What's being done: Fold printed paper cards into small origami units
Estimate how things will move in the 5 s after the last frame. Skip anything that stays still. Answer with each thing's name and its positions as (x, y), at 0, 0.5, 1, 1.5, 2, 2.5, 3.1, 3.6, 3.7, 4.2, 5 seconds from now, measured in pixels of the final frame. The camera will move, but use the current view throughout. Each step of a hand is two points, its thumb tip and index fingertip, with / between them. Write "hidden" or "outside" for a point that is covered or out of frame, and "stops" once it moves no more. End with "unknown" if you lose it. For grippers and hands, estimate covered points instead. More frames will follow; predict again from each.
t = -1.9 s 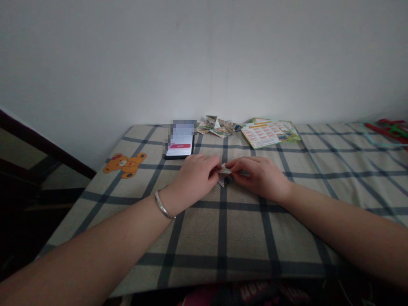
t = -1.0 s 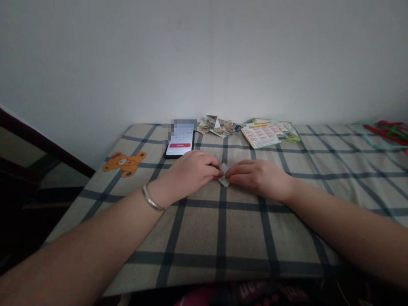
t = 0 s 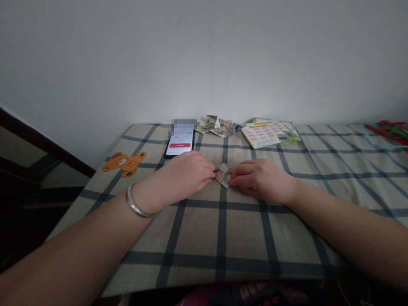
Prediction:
left hand: (213, 180)/(215, 178) (216, 180)/(219, 175) (221, 181)/(226, 171) (220, 180)/(224, 175) (216, 181)/(221, 179) (213, 182)/(213, 182) (218, 178)/(213, 178) (221, 179)/(218, 176) (220, 179)/(218, 176) (223, 179)/(218, 182) (221, 183)/(214, 184)
right hand: (237, 186)/(231, 188) (239, 186)/(229, 185) (236, 185)/(232, 181) (234, 178)/(224, 168) (233, 178)/(224, 168) (235, 179)/(234, 176) (235, 181)/(238, 176) (234, 184)/(229, 176) (233, 183)/(228, 176) (233, 186)/(225, 180) (232, 184)/(226, 183)

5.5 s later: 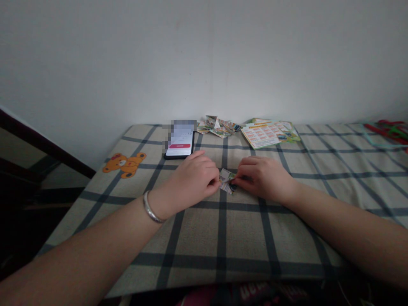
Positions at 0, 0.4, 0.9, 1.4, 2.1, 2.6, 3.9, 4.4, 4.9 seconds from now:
left hand: (218, 180)/(213, 185) (220, 182)/(214, 184) (219, 182)/(213, 184) (221, 178)/(211, 185) (225, 182)/(218, 190) (225, 183)/(217, 187) (226, 185)/(226, 182) (223, 182)/(227, 180) (223, 182)/(225, 182)
right hand: (234, 180)/(240, 181) (239, 178)/(241, 180) (237, 179)/(242, 184) (230, 177)/(242, 182) (235, 177)/(237, 179) (232, 176)/(236, 178) (236, 181)/(230, 180) (234, 178)/(227, 170) (233, 177)/(227, 172)

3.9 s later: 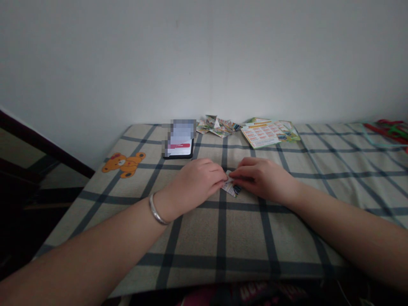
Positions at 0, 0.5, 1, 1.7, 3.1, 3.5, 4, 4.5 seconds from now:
left hand: (226, 185)/(226, 182) (223, 182)/(226, 180) (222, 182)/(225, 182) (219, 184)/(222, 184) (219, 188)/(223, 185) (213, 188)/(223, 184) stops
right hand: (235, 181)/(230, 180) (234, 177)/(227, 170) (233, 177)/(227, 172) (236, 180)/(228, 184) (242, 182)/(233, 185) (242, 181)/(232, 184) (250, 180)/(241, 184) (252, 180)/(244, 184)

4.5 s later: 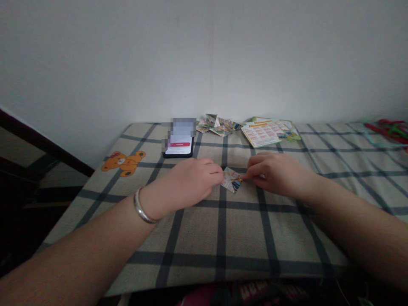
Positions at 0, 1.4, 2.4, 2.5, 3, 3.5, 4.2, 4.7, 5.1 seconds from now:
small folded printed paper: (231, 180) (230, 181) (230, 179) (229, 178) (230, 168) (229, 170) (226, 180) stops
left hand: (213, 184)/(223, 183) (220, 177)/(223, 176) (224, 175)/(231, 164) (225, 174)/(230, 162) (219, 167)/(222, 167) (220, 166)/(222, 168) (219, 175)/(220, 176) (222, 182)/(221, 181) (225, 189)/(223, 185)
right hand: (253, 179)/(244, 182) (239, 177)/(236, 174) (240, 174)/(239, 175) (240, 173)/(239, 174) (237, 176)/(235, 171) (240, 176)/(230, 170) (235, 190)/(226, 186) (241, 188)/(234, 185) (239, 186)/(235, 185)

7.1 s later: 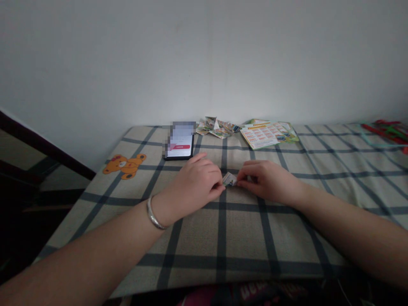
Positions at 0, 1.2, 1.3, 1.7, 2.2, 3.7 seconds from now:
left hand: (223, 187)/(218, 188) (223, 184)/(218, 185) (223, 184)/(219, 185) (222, 183)/(219, 185) (224, 183)/(228, 176) (226, 185)/(224, 188)

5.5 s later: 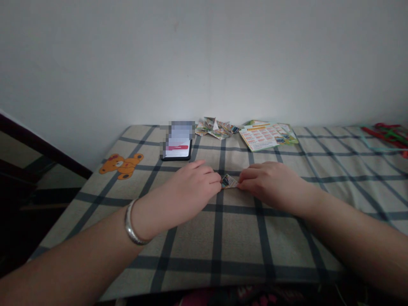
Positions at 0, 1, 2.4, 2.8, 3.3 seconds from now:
small folded printed paper: (229, 182) (232, 181) (229, 178) (224, 175) (225, 167)
left hand: (214, 191)/(217, 192) (217, 193)/(221, 189) (219, 186)/(222, 183) (222, 176)/(222, 171) (226, 170)/(222, 164)

